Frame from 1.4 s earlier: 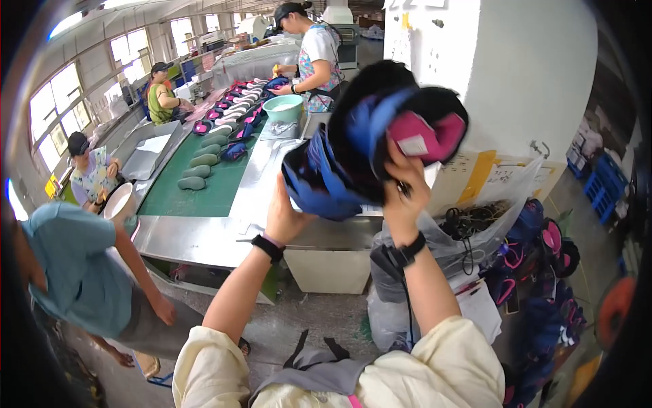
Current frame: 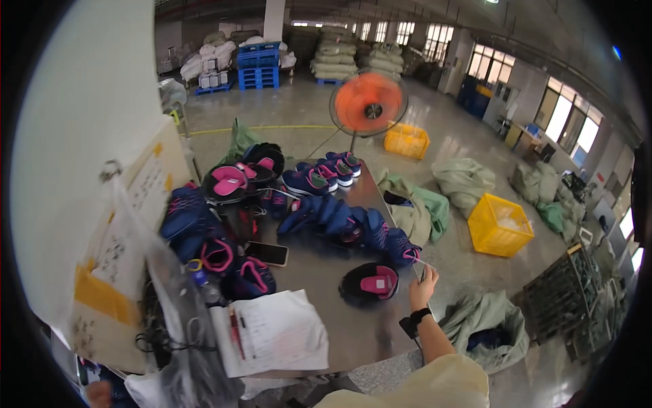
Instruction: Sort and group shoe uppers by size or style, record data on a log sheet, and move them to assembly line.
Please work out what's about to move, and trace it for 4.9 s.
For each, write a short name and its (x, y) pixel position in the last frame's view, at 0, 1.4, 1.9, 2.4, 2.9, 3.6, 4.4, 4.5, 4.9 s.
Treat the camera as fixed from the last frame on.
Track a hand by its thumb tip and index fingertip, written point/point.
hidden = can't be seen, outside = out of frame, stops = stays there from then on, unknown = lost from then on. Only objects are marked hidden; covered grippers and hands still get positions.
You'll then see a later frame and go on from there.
strung row of navy shoe uppers: (346, 224) (349, 216) (342, 219) (341, 224) (342, 229) (396, 236) hidden hidden hidden
single navy and pink shoe upper: (369, 284) (358, 250) (258, 248) (249, 238) (257, 251) (292, 283) outside outside outside
small black thread snips: (420, 273) (398, 268) (413, 268) (415, 263) (420, 263) (482, 200) hidden hidden hidden
white tie string: (420, 262) (386, 257) (283, 183) hidden hidden (305, 217) hidden hidden hidden
left hand: (128, 406)/(101, 382) (361, 220)/(359, 209) (282, 204)/(276, 191) (272, 200)/(270, 199) (276, 217)/(269, 215) (298, 203)/(288, 224) unknown
right hand: (418, 280)/(427, 264) (392, 258)/(388, 270) (407, 267)/(411, 272) (410, 264)/(412, 267) (413, 264)/(414, 266) (479, 192)/(472, 200) unknown

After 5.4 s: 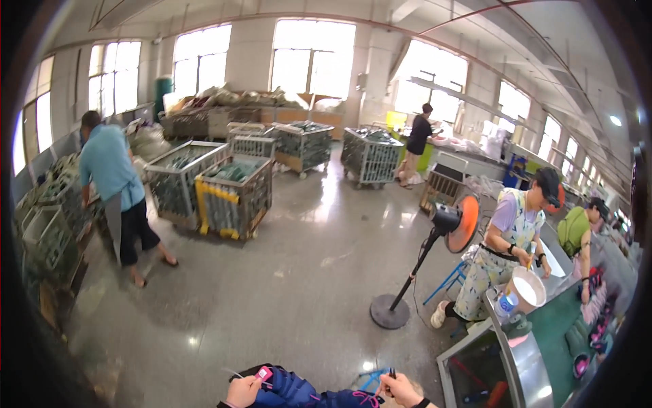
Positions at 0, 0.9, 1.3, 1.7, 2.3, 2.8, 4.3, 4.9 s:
strung row of navy shoe uppers: (306, 394) (331, 221) (383, 197) (400, 191) (506, 179) (536, 226) stops
single navy and pink shoe upper: hidden hidden (375, 185) (393, 178) (499, 171) (540, 221) hidden hidden
small black thread snips: (391, 377) (367, 223) (406, 212) (427, 204) (512, 192) hidden (488, 181) (415, 168)
white tie string: (239, 375) (309, 194) (365, 172) (395, 165) (506, 158) (557, 208) (493, 178) (427, 182)
left hand: (261, 382)/(259, 387) (320, 207)/(316, 210) (376, 175)/(375, 177) (400, 171)/(398, 173) (506, 165)/(506, 167) (553, 217)/(552, 220) (497, 171)/(498, 175) (441, 194)/(441, 197)
right hand: (382, 377)/(382, 386) (363, 222)/(360, 225) (402, 210)/(399, 213) (424, 201)/(422, 205) (513, 189)/(513, 191) (520, 222)/(522, 225) (489, 181)/(493, 185) (414, 168)/(416, 170)

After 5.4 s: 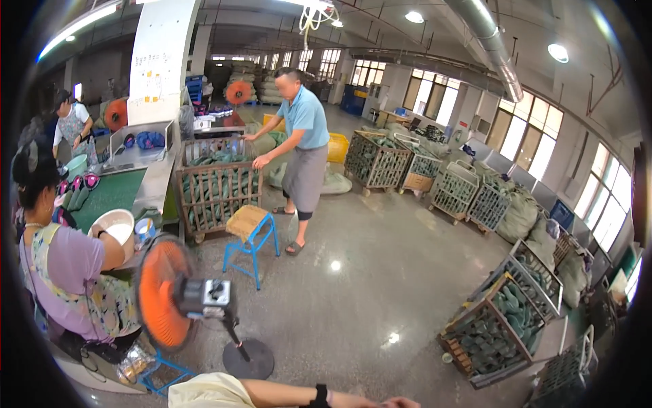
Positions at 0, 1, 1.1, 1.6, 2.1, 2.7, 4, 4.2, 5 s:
small black thread snips: hidden hidden hidden hidden (323, 150) (296, 134) (236, 129) hidden hidden
white tie string: (330, 347) (388, 222) (392, 209) (364, 170) (322, 157) (296, 137) (231, 124) (234, 120) (257, 129)
left hand: outside (384, 222)/(385, 228) (389, 201)/(390, 205) (357, 175)/(360, 178) (318, 160)/(321, 162) (295, 136)/(294, 138) (232, 124)/(232, 125) (235, 120)/(235, 121) (245, 120)/(243, 120)
right hand: (394, 402)/(389, 407) (389, 220)/(389, 222) (400, 210)/(400, 210) (362, 174)/(360, 175) (324, 150)/(323, 150) (295, 135)/(295, 135) (233, 128)/(233, 129) (220, 125)/(218, 127) (262, 126)/(261, 127)

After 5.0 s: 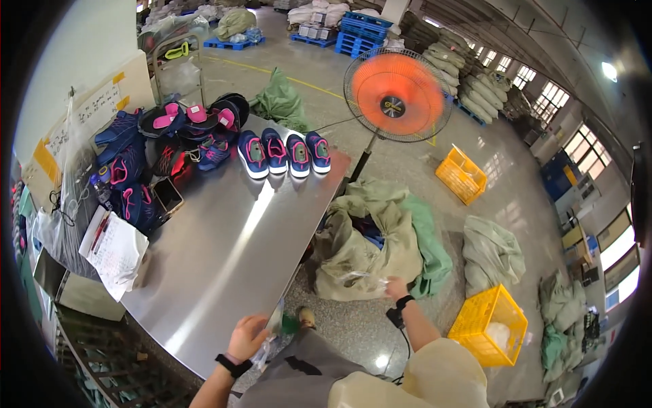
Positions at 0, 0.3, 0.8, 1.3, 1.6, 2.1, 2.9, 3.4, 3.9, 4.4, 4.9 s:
white tie string: (365, 280) (379, 228) hidden hidden hidden hidden hidden hidden hidden hidden hidden
red pen: (101, 233) (101, 233) (101, 233) (101, 233) (101, 233) (101, 233) (101, 233) (101, 233) (94, 241) (114, 226) (103, 215)
left hand: (266, 332)/(265, 321) (233, 340)/(227, 328) (221, 345)/(209, 335) (119, 310)/(111, 298) (114, 268)/(98, 257) (114, 269)/(98, 255) (108, 270)/(99, 260) (106, 279)/(104, 274) (107, 271)/(105, 267) (117, 277)/(117, 276) (118, 279)/(119, 279)
right hand: (385, 284)/(381, 280) (402, 230)/(400, 225) (363, 241)/(365, 234) (398, 61)/(394, 55) (150, 141)/(144, 139) (108, 219)/(109, 217) (108, 238)/(107, 238) (104, 229)/(105, 231) (104, 229)/(104, 227) (113, 246)/(114, 247) (98, 233)/(100, 232)

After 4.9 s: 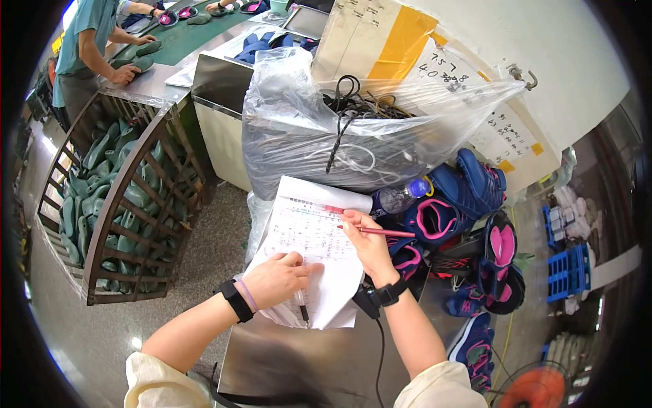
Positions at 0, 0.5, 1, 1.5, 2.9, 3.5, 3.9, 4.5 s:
red pen: (379, 232) (368, 269) (365, 274) (369, 273) (329, 224) stops
left hand: (296, 288)/(296, 287) (297, 295)/(299, 293) (299, 294)/(302, 290) (299, 294)/(302, 290) (309, 219)/(315, 208) (316, 251)/(323, 233) (301, 303)/(305, 286) outside
right hand: (346, 222)/(346, 218) (334, 262)/(339, 264) (331, 263)/(338, 264) (334, 263)/(340, 264) (376, 240)/(374, 237) (352, 370)/(351, 362) (337, 378)/(349, 346) outside/(282, 400)

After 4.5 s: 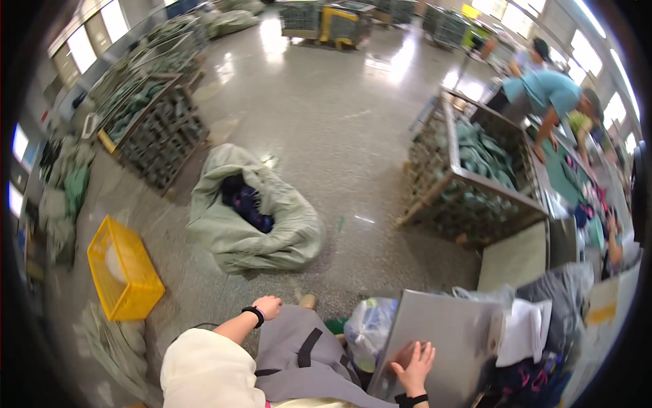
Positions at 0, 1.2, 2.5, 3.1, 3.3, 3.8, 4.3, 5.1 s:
tied ring of navy shoe uppers: (248, 204) (239, 186) outside outside outside hidden outside outside
left hand: (277, 309)/(280, 306) (258, 233)/(258, 235) (445, 361)/(448, 349) (372, 406)/(411, 403) (397, 380)/(418, 375) (410, 398)/(414, 401) (501, 383)/(504, 387) (446, 405)/(455, 399)
right hand: (395, 367)/(422, 345) (409, 347)/(428, 364) outside (408, 395)/(417, 394) (402, 391)/(423, 389) outside outside outside

